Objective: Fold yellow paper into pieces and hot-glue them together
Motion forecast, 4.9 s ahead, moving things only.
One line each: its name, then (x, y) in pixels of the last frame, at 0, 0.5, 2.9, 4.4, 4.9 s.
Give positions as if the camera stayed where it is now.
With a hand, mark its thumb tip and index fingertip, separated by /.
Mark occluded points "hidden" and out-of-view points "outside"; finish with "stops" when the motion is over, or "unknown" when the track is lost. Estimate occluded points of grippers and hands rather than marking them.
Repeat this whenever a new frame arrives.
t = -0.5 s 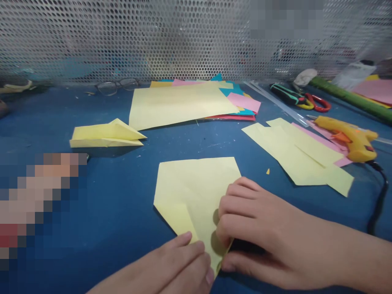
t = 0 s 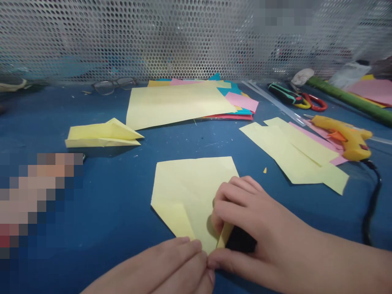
partly folded yellow paper sheet: (195, 206) (197, 207) (194, 225) (193, 216) (189, 221)
right hand: (208, 252)/(221, 238) (213, 197)/(218, 179) (220, 235)/(191, 226) (226, 251)/(200, 232) (236, 222)/(230, 227)

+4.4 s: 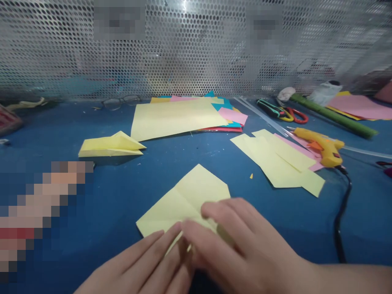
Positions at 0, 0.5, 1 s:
partly folded yellow paper sheet: (187, 212) (183, 216) (196, 237)
left hand: (188, 278)/(204, 247) (180, 267)/(206, 248) (177, 265)/(192, 241)
right hand: (209, 233)/(191, 223) (217, 212)/(217, 223) (225, 206)/(223, 217)

